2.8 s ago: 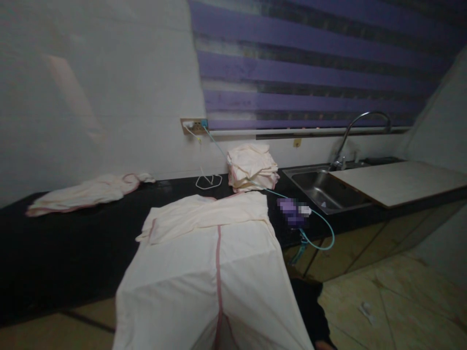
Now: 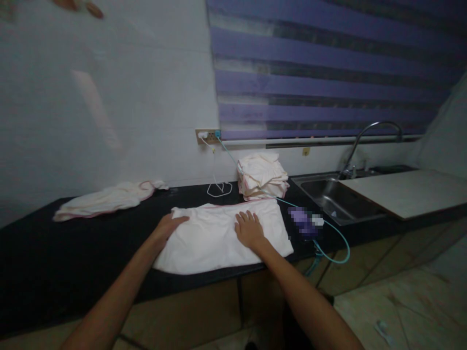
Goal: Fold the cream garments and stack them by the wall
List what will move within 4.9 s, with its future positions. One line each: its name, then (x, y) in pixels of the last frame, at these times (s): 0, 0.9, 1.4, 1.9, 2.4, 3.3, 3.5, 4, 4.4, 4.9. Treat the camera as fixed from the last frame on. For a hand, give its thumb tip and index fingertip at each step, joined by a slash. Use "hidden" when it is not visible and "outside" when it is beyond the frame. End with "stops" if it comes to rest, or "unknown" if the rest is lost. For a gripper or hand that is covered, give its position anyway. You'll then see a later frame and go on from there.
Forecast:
cream garment with pink trim: (221, 236) (234, 234) (242, 240) (239, 240) (239, 240) (239, 240) (239, 240) (239, 240) (241, 235) (241, 235)
left hand: (190, 218)/(188, 218) (250, 200)/(245, 197) (251, 211)/(250, 211) (251, 226)/(248, 214) (264, 216)/(265, 207) (268, 213)/(267, 206) (268, 213)/(267, 206) (264, 211)/(263, 204) (254, 200)/(253, 200) (252, 198)/(250, 205)
right hand: (236, 225)/(237, 216) (241, 240)/(234, 229) (277, 234)/(271, 227) (261, 262)/(256, 244) (262, 249)/(259, 235) (239, 274)/(229, 261) (237, 274)/(229, 261) (229, 258)/(229, 244) (225, 252)/(232, 232) (224, 257)/(232, 233)

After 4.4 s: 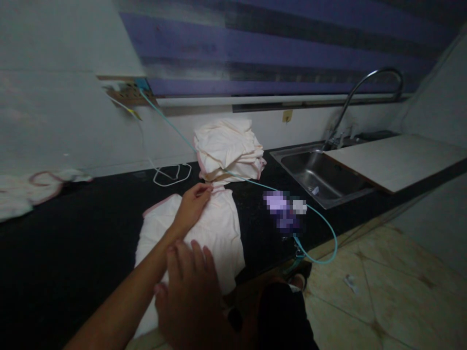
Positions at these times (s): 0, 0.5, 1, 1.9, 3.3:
cream garment with pink trim: (198, 238) (198, 238) (194, 239) (183, 254) (177, 256)
left hand: (213, 190)/(214, 189) (210, 187)/(209, 196) (177, 212)/(183, 197) (131, 338)/(143, 263) (127, 339)/(164, 294)
right hand: (153, 289)/(170, 249) (150, 298)/(170, 251) (136, 322)/(166, 261) (182, 320)/(159, 286) (186, 322)/(169, 299)

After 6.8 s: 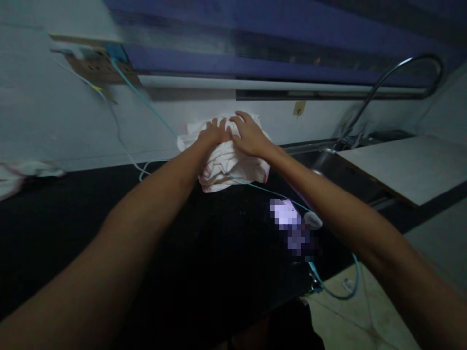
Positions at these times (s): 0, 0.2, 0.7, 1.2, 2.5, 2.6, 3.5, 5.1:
cream garment with pink trim: (223, 144) (228, 137) (228, 132) stops
cream long-sleeved top with pink trim: (16, 177) (16, 177) (16, 177) (16, 177) (16, 177) (16, 177) outside (91, 349)
left hand: (229, 128)/(222, 121) (228, 126)/(222, 117) (171, 246)/(171, 221) (164, 258)/(171, 232) (152, 254)/(163, 238) (125, 250)/(141, 240) outside (256, 298)/(258, 285)
right hand: (232, 131)/(229, 122) (218, 189)/(218, 170) (202, 242)/(213, 216) (207, 245)/(213, 221) (208, 245)/(214, 222) (209, 245)/(214, 223) (211, 247)/(214, 227) unknown

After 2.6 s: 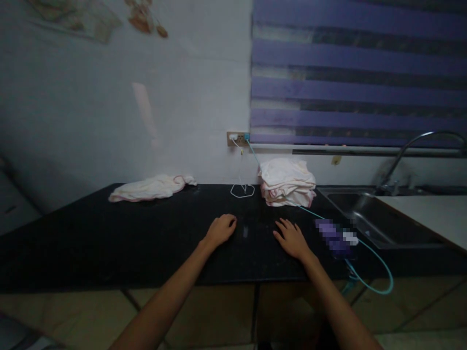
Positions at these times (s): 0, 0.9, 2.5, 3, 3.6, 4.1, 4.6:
cream long-sleeved top with pink trim: (151, 188) (147, 190) (251, 234) (257, 254) (242, 264) (254, 259) (236, 257)
left hand: (236, 221)/(238, 221) (171, 195)/(165, 190) (313, 241)/(312, 243) (262, 228)/(262, 220) (249, 228)/(252, 224) (234, 211)/(231, 214) (214, 192)/(210, 188)

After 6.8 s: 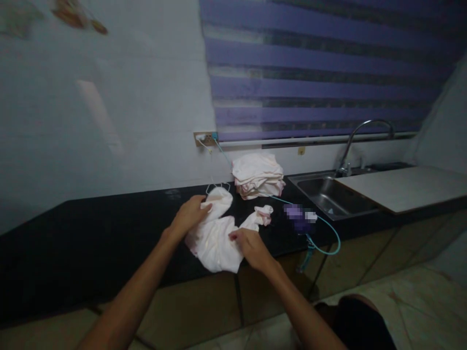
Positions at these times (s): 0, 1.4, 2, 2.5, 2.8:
cream long-sleeved top with pink trim: (217, 236) (232, 225) (229, 222) (230, 248) (232, 246)
left hand: (214, 199)/(210, 197) (209, 191)/(221, 189) (202, 187)/(205, 187) (242, 237)/(240, 231) (212, 234)/(212, 229)
right hand: (237, 234)/(229, 240) (260, 229)/(262, 236) (280, 193)/(271, 189) (263, 204)/(259, 199) (274, 233)/(270, 214)

